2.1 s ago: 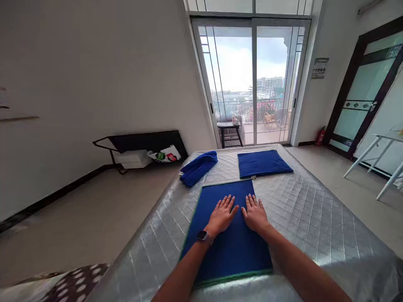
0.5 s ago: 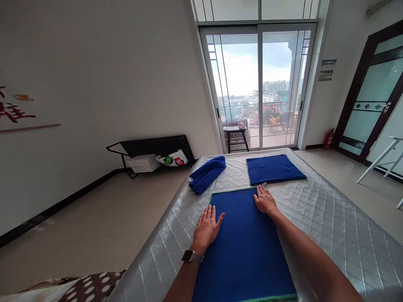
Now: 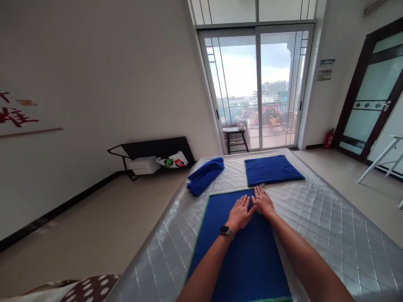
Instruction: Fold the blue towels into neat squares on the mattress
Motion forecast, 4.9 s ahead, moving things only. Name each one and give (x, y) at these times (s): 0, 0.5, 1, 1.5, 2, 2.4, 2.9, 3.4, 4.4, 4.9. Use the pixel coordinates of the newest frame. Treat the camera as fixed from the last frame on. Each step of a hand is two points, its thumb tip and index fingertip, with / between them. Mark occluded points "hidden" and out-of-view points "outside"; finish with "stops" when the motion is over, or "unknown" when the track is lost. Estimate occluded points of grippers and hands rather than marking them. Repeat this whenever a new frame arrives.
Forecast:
blue towel with green trim: (238, 239) (238, 239) (238, 239) (238, 239) (238, 239) (237, 240) (236, 238) (238, 237) (251, 246) (260, 296)
left hand: (255, 206)/(250, 197) (221, 203)/(217, 196) (218, 202)/(213, 196) (264, 247)/(257, 246) outside/(288, 290) (298, 301)/(294, 292) (302, 300)/(294, 291) outside/(296, 292) outside unknown

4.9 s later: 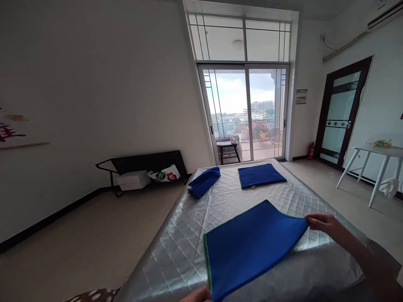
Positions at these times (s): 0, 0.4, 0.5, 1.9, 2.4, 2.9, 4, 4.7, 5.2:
blue towel with green trim: (251, 241) (263, 252) (266, 255) (257, 149) (260, 172) stops
plain blue towel: (205, 185) (205, 185) (205, 185) (205, 185) (205, 185) (205, 185) (205, 185) (208, 182) (246, 234)
right hand: (307, 217)/(301, 218) (329, 239)/(324, 236) (331, 236)/(326, 234) unknown

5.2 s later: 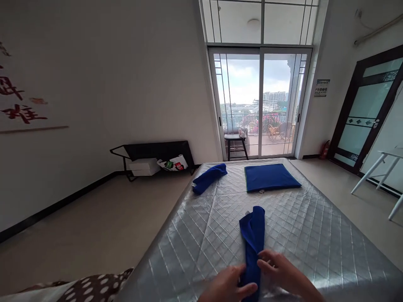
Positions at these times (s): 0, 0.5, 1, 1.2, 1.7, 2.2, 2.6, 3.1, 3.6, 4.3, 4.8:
plain blue towel: (253, 247) (258, 266) (253, 261) (253, 260) (261, 267) (258, 278) outside (266, 272) (256, 244) (252, 223) (246, 239)
left hand: (257, 281)/(251, 280) (245, 213)/(243, 221) (248, 218)/(253, 216) (252, 216)/(254, 218) (264, 232)/(267, 229) (266, 242)/(272, 238) (251, 237)/(256, 235) (126, 218)/(139, 206) unknown
right hand: (255, 259)/(254, 259) (261, 270)/(265, 274) (263, 255)/(272, 270) (267, 243)/(270, 255) (261, 223)/(255, 224) (274, 237)/(273, 241) (283, 221)/(289, 224) (402, 203)/(399, 198) (353, 187)/(353, 186) (334, 209)/(332, 210) (336, 242)/(329, 243)

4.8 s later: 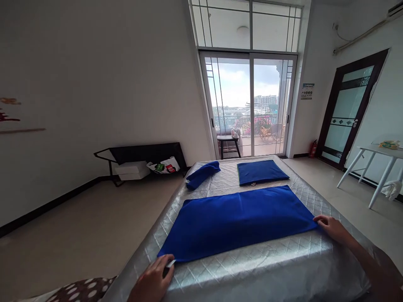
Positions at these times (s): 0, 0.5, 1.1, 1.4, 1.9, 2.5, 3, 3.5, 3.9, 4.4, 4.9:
left hand: (169, 263)/(175, 259) (164, 271)/(172, 260) (238, 204)/(242, 196) (234, 204)/(234, 197) (197, 207)/(195, 201) stops
right hand: (316, 220)/(311, 222) (315, 219)/(311, 221) (240, 204)/(238, 197) (240, 202)/(241, 195) (276, 193)/(278, 187) (285, 188)/(288, 184) (232, 203)/(234, 195) (281, 191)/(284, 186) (284, 191)/(287, 186) (231, 204)/(233, 196) (278, 192)/(280, 187)

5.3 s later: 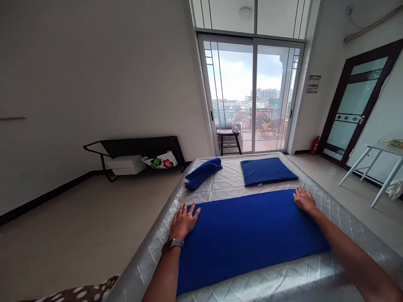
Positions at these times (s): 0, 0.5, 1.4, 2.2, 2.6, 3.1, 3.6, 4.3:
right hand: (293, 193)/(293, 188) (238, 208)/(239, 198) (274, 197)/(274, 188) (301, 213)/(304, 203) (287, 212)/(287, 200) (265, 224)/(266, 210) (307, 211)/(307, 204) (258, 202)/(258, 193)

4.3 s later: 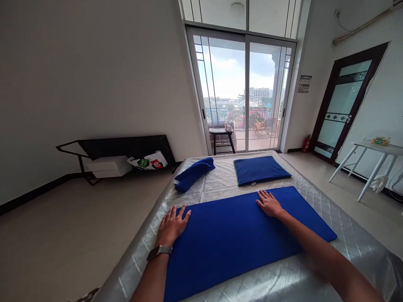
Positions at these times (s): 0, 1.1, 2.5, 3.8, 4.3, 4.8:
left hand: (188, 213)/(183, 205) (237, 203)/(235, 195) (237, 218)/(233, 206) (175, 266)/(178, 247) (215, 227)/(212, 215) (197, 213)/(193, 205)
right hand: (252, 201)/(252, 193) (283, 191)/(285, 185) (282, 191)/(285, 185) (283, 199)/(283, 191) stops

